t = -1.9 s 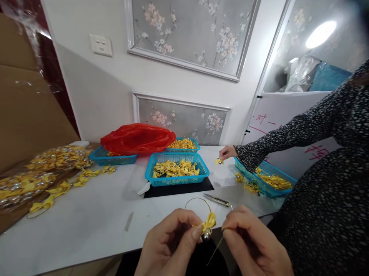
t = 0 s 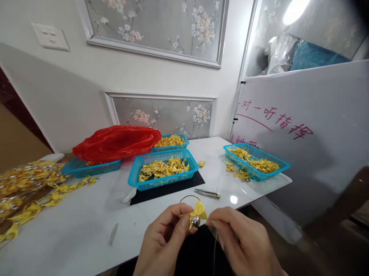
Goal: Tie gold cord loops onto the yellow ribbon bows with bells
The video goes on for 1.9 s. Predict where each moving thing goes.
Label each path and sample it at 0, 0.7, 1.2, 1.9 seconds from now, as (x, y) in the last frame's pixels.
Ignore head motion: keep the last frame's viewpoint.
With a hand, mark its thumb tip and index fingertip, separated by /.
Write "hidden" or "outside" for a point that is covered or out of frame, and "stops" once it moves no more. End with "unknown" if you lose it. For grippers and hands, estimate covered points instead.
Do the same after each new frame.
yellow ribbon bow with bell: (197, 215) (202, 220) (200, 226) (198, 228)
thin gold cord: (216, 245) (207, 246) hidden hidden
left hand: (191, 211)/(193, 212) (196, 222)/(203, 226) (196, 216)/(202, 220) (204, 227)/(202, 224)
right hand: (219, 222)/(210, 225) (213, 221)/(209, 230) (213, 218)/(206, 227) (211, 219)/(205, 228)

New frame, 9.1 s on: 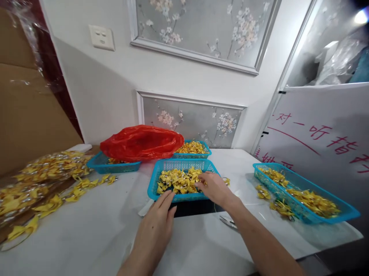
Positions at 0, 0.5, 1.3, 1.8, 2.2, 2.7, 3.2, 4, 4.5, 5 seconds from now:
yellow ribbon bow with bell: hidden hidden (197, 247) outside outside outside outside outside outside hidden
thin gold cord: hidden (203, 198) (219, 246) outside outside outside outside outside hidden hidden
left hand: (174, 206)/(178, 194) (179, 204)/(181, 192) (209, 252)/(210, 246) outside outside outside outside outside unknown
right hand: (194, 180)/(196, 177) (193, 171)/(197, 179) (218, 227)/(211, 233) (245, 271)/outside outside outside outside outside outside outside

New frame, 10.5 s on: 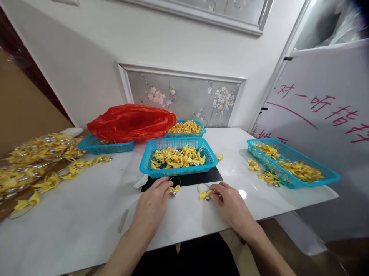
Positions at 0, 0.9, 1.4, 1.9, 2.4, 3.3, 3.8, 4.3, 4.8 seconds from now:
yellow ribbon bow with bell: (205, 195) (202, 257) (198, 258) (198, 256) (192, 258) (165, 251) (146, 254) (155, 243) (178, 250)
left hand: (168, 187)/(176, 186) (199, 244)/(205, 242) (205, 257)/(204, 246) (199, 245)/(200, 242) (203, 256)/(204, 240) (172, 264)/(166, 241) (160, 251)/(150, 238) (170, 255)/(160, 230) (176, 250)/(168, 250)
right hand: (214, 191)/(208, 193) (227, 255)/(209, 263) (219, 247)/(206, 264) (221, 250)/(204, 259) (207, 240)/(204, 257) (206, 246)/(194, 264) (199, 254)/outside (197, 263)/outside (202, 243)/(184, 262)

